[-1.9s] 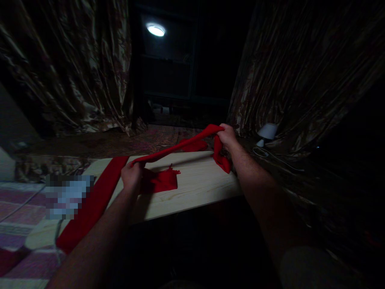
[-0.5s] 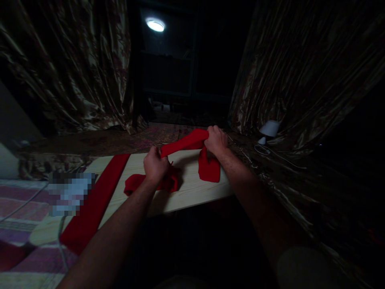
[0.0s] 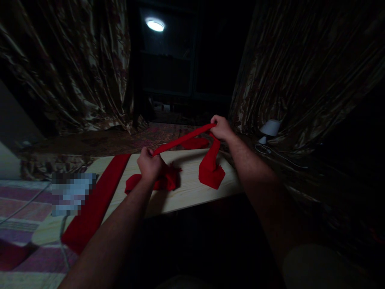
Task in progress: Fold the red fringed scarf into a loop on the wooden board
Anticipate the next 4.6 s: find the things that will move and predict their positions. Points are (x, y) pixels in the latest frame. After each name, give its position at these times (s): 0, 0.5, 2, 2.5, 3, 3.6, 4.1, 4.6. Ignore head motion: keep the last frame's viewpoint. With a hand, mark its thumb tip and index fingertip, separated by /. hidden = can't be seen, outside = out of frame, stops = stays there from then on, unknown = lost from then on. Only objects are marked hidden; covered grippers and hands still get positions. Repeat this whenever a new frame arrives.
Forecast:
red fringed scarf: (183, 139) (186, 144) (191, 125) (185, 157) (189, 168) (174, 173) (185, 158) (177, 170)
left hand: (156, 157)/(155, 155) (147, 160)/(145, 159) (141, 163)/(140, 164) (148, 164)/(144, 165) (177, 166)/(172, 164) (159, 175)/(161, 174) (153, 173)/(151, 165) (157, 177)/(155, 179)
right hand: (211, 129)/(210, 126) (216, 140)/(214, 136) unknown

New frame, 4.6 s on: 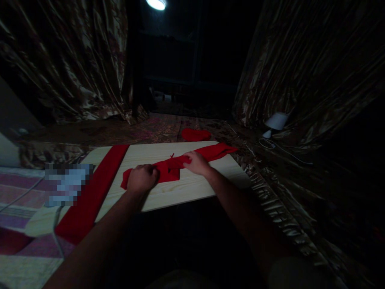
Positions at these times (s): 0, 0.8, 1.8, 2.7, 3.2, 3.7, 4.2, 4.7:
red fringed scarf: (177, 163) (183, 122) (179, 161) (181, 162) (185, 161) (181, 137) (176, 145) (178, 153)
left hand: (155, 169)/(154, 171) (151, 162)/(146, 158) (148, 167)/(145, 155) (160, 151)/(159, 139) (158, 173)/(158, 160) unknown

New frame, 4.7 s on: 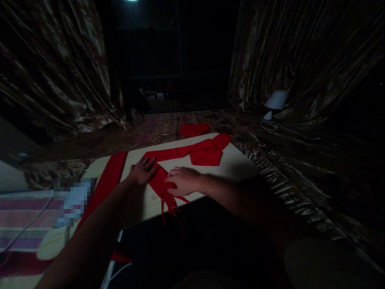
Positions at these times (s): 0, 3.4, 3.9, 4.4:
left hand: (155, 167)/(154, 158) (148, 160)/(146, 156) (156, 165)/(150, 157) (157, 165)/(149, 156)

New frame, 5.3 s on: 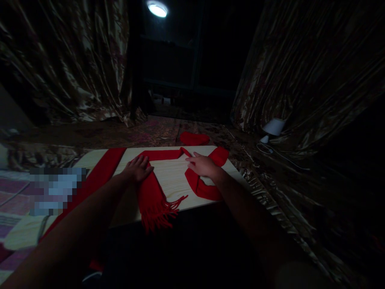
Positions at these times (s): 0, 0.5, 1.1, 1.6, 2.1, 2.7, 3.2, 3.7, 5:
red fringed scarf: (179, 153) (178, 154) (182, 160) (185, 167) (184, 170) (177, 176) (175, 181) (179, 171) (171, 176)

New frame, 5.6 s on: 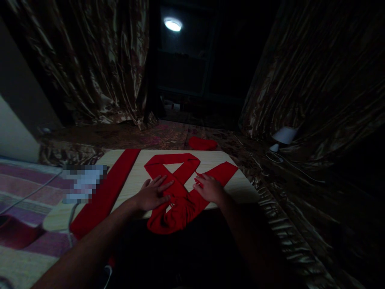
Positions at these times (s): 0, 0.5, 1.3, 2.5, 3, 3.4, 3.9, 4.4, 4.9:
left hand: (171, 196)/(172, 181) (176, 187)/(176, 174) (176, 191)/(172, 169) unknown
right hand: (195, 185)/(197, 178) (196, 175)/(199, 171) (178, 182)/(182, 179) (176, 179)/(178, 173) (184, 180)/(181, 172) (182, 179)/(184, 173) (182, 184)/(183, 174) (182, 186)/(181, 178) (193, 174)/(190, 165)

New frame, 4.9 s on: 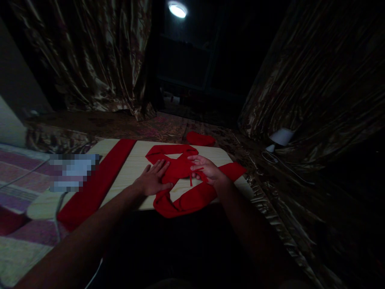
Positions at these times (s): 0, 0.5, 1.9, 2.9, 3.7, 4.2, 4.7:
left hand: (173, 184)/(168, 163) (172, 183)/(167, 164) (155, 156)/(153, 155) (178, 168)/(178, 159) (174, 160)/(167, 153) (173, 159)/(166, 153) (173, 167)/(177, 165)
right hand: (191, 169)/(188, 159) (191, 169)/(188, 165) (187, 172)/(184, 166) (180, 158)/(180, 158) (181, 155)/(190, 154) (184, 159)/(192, 155) (180, 172)/(177, 166)

